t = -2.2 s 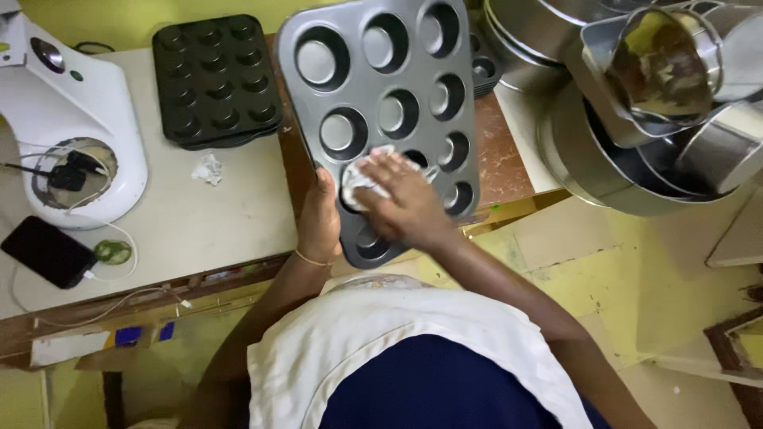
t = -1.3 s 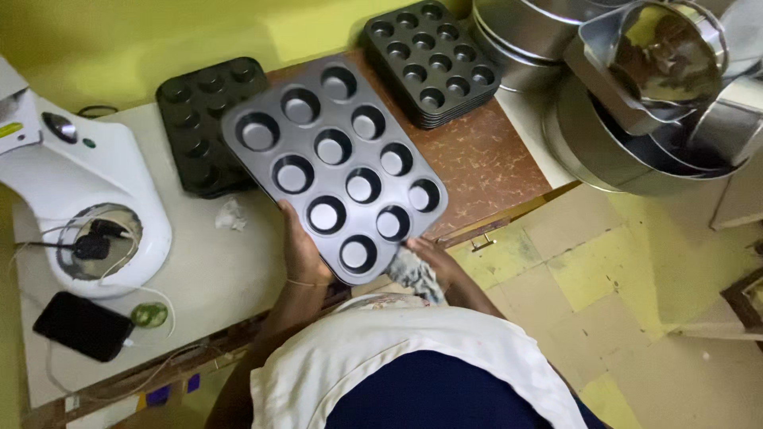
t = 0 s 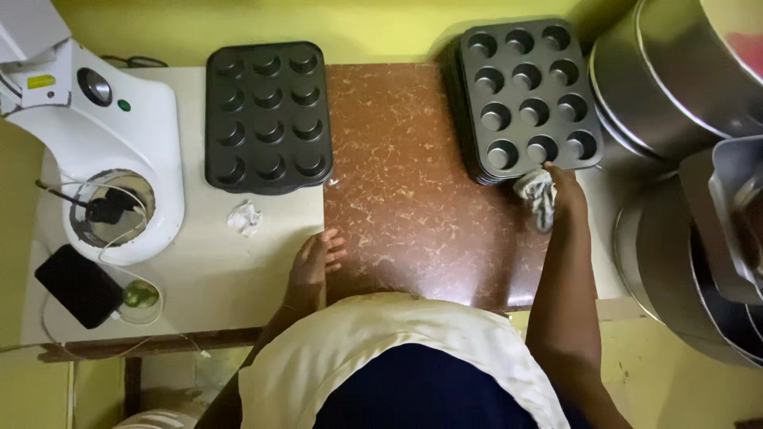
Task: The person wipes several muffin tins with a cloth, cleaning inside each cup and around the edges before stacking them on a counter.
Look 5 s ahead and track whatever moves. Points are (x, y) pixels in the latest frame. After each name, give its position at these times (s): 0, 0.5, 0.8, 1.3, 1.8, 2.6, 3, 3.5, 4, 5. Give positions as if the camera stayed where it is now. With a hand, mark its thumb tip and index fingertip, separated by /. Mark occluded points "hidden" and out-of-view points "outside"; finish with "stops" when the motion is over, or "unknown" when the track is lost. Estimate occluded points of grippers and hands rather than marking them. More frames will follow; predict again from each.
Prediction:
gray twelve-cup muffin tin: (531, 95) (544, 82) stops
crumpled white-gray cloth: (536, 198) (515, 225) (488, 221) (499, 218) (495, 220) (487, 210) (477, 203) (471, 199) (468, 205) (466, 206)
left hand: (326, 234)/(334, 229) (417, 149)/(419, 149) (457, 58)/(456, 59) (437, 53)/(440, 53) (450, 55)/(453, 58) (451, 57)/(453, 63) (451, 34)/(450, 35) (431, 61)/(419, 36) (296, 131)/(266, 108) (244, 135)/(212, 131)
right hand: (539, 168)/(542, 168) (516, 188)/(506, 190) (494, 186)/(489, 185) (503, 183)/(497, 185) (501, 183)/(496, 186) (484, 181)/(484, 184) (474, 189)/(480, 189) stops

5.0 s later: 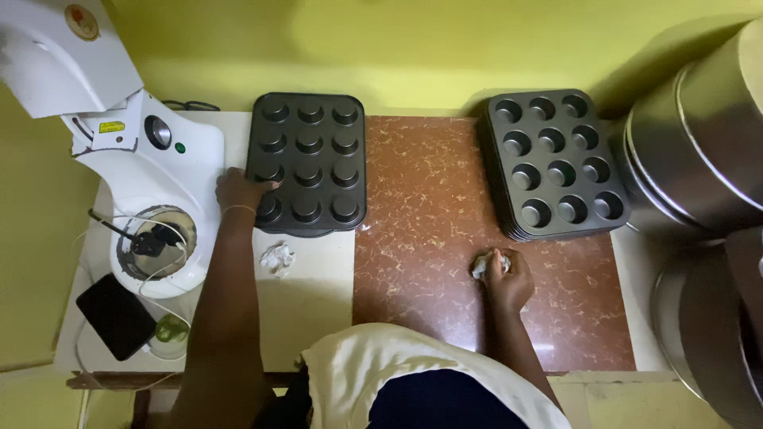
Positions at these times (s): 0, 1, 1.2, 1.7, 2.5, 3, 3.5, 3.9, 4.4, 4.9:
gray twelve-cup muffin tin: (308, 160) (345, 171) (428, 226) (449, 275) (528, 300) (570, 328) (561, 302) (576, 335) (557, 382) (532, 268)
crumpled white-gray cloth: (488, 266) (516, 262) (519, 234) (524, 290) (723, 332) outside outside outside (700, 394) (730, 270)
left hand: (276, 183)/(246, 177) (276, 203)/(289, 213) (342, 261)/(352, 275) (372, 322)/(389, 331) (431, 308)/(449, 317) (454, 324)/(464, 349) (464, 307)/(484, 290) (526, 313)/(509, 326) (577, 340)/(541, 344) (642, 281)/(637, 244)
right hand: (495, 252)/(501, 253) (550, 242)/(551, 245) (553, 218)/(553, 215) (506, 302)/(530, 298) (756, 325)/(758, 322) outside outside outside (687, 397)/(706, 361) (683, 290)/(717, 240)

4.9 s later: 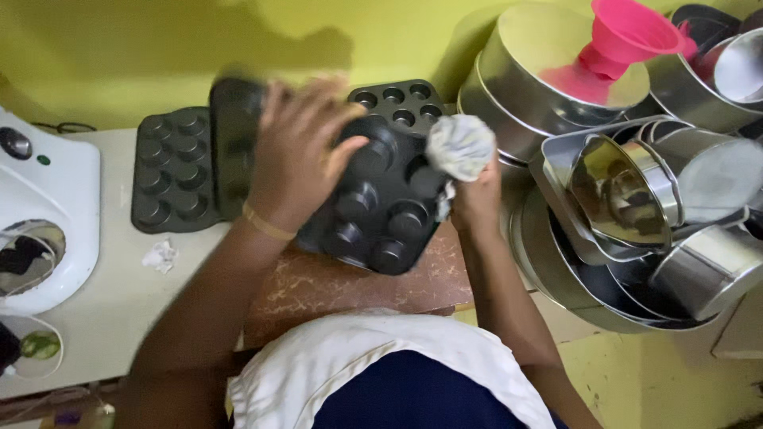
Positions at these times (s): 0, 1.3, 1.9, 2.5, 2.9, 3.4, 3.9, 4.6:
gray twelve-cup muffin tin: (340, 185) (318, 128) (317, 122) (334, 137) (351, 144) (326, 145) (355, 161) (349, 147)
crumpled white-gray cloth: (459, 149) (428, 179) (399, 197) (427, 170) (446, 156) (379, 181) (479, 120) (389, 182)
left hand: (365, 145)/(356, 119) (256, 210)/(276, 179) (278, 194)/(304, 173) (285, 214)/(309, 217) (293, 200)/(314, 197) (288, 199)/(317, 203) (317, 221)/(323, 222) (311, 229)/(323, 223)
right hand: (435, 170)/(449, 132) (414, 181)/(441, 151) (386, 186)/(404, 152) (411, 177)/(438, 135) (436, 152)/(454, 140) (361, 222)/(361, 182) (479, 120)/(509, 110) (401, 176)/(410, 169)

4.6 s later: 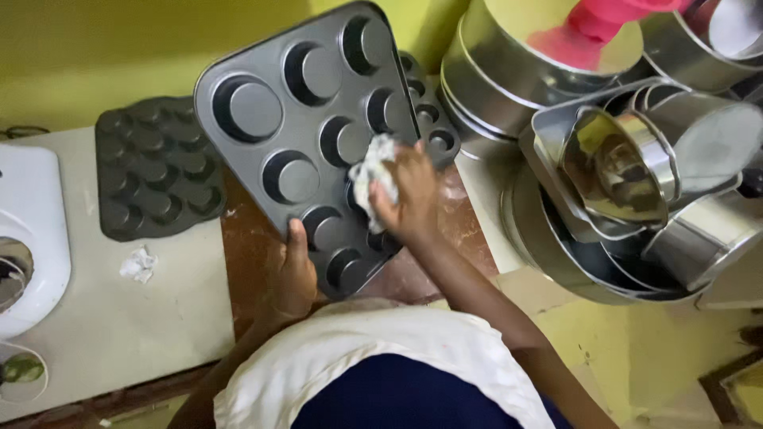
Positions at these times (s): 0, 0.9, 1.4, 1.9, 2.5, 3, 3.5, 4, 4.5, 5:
gray twelve-cup muffin tin: (328, 143) (353, 154) (377, 175) (363, 192) (352, 184) (359, 160) (331, 153) (344, 150) (306, 128) (242, 110)
crumpled white-gray cloth: (374, 176) (442, 143) (444, 132) (444, 140) (380, 162) (337, 191) (345, 213) (328, 228) (407, 200) (460, 181)
left hand: (295, 236)/(308, 226) (302, 248)/(312, 245) (334, 245)/(329, 270) (281, 220)/(310, 225) (292, 211)/(323, 223) (303, 196)/(332, 204) (254, 184)/(274, 161) (256, 192)/(267, 167) (174, 176)/(183, 138) (237, 172)/(256, 144)
right hand: (387, 170)/(395, 161) (441, 140)/(453, 129) (434, 126)/(459, 104) (429, 136)/(445, 113) (375, 176)/(387, 151) (334, 206)/(344, 181) (345, 242)/(346, 223) (324, 259)/(327, 250) (394, 208)/(415, 193) (445, 164)/(466, 157)

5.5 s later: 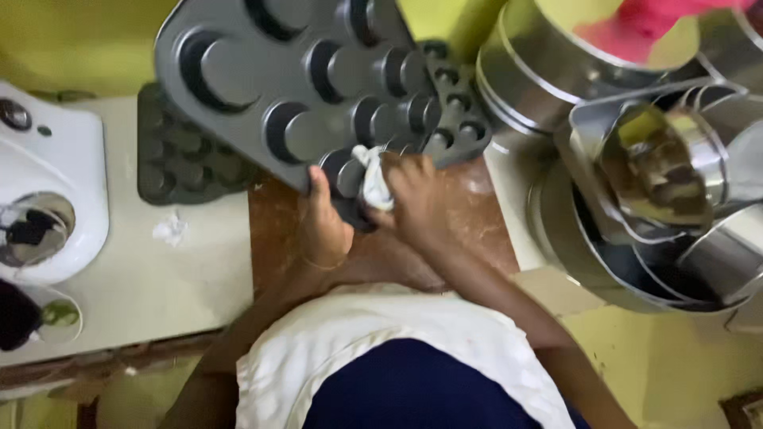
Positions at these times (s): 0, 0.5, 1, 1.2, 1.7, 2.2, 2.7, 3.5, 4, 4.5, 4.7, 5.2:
gray twelve-cup muffin tin: (316, 95) (291, 84) (301, 78) (299, 83) (292, 89) (310, 94) (299, 94) (366, 135) (413, 192) (382, 198) (363, 143) (288, 74)
crumpled white-gray cloth: (374, 178) (371, 208) (380, 220) (381, 223) (395, 260) (379, 252) (467, 191) (482, 181) (518, 146) (501, 173) (496, 190) (399, 232)
left hand: (328, 192)/(310, 166) (254, 136)/(264, 107) (259, 150)/(276, 119) (255, 158)/(263, 129) (265, 152)/(262, 129) (262, 159)/(279, 136) (259, 165)/(280, 145) (298, 216)/(305, 197) (336, 220)/(334, 251) (314, 188)/(321, 209) (186, 150)/(234, 113) (246, 153)/(268, 125)
right hand: (364, 209)/(380, 165) (366, 229)/(366, 200) (375, 206)/(381, 193) (364, 219)/(371, 205) (384, 232)/(384, 237) (372, 224)/(373, 221) (504, 168)/(480, 166) (483, 180)/(497, 159) (496, 159)/(536, 127) (480, 168)/(487, 160) (491, 155)/(492, 156) (396, 194)/(401, 191)

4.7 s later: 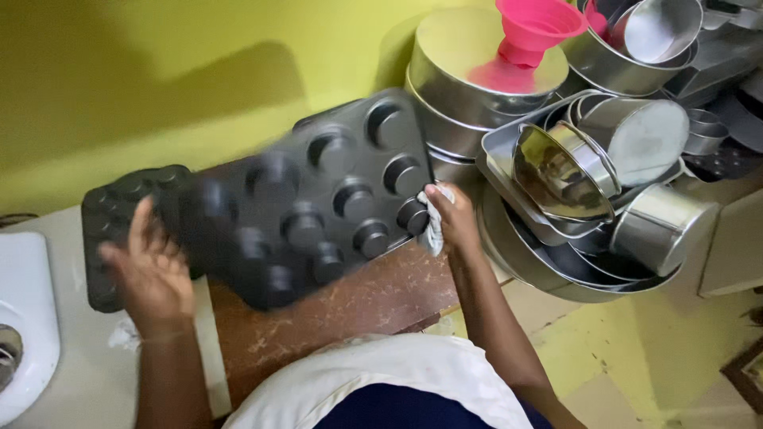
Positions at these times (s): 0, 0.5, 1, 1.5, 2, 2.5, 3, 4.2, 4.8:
gray twelve-cup muffin tin: (304, 205) (212, 163) (255, 179) (243, 175) (254, 173) (239, 177) (212, 175) (252, 192) (176, 191)
crumpled white-gray cloth: (434, 220) (355, 280) (382, 243) (348, 289) (345, 220) (327, 237) (371, 230) (339, 214) (364, 264)
left hand: (123, 250)/(171, 205) (181, 241)/(201, 211) (204, 258)/(217, 227) (226, 257)/(245, 225) (267, 271)/(251, 250) (234, 251)/(252, 236) (225, 266)/(225, 248) (220, 275)/(249, 265) (150, 274)/(174, 237)
right hand: (420, 191)/(423, 192) (343, 245)/(350, 240) (375, 215)/(373, 211) (345, 254)/(352, 248) (334, 237)/(342, 207) (322, 265)/(312, 249) (387, 223)/(382, 211) (324, 223)/(344, 208) (360, 240)/(359, 255)

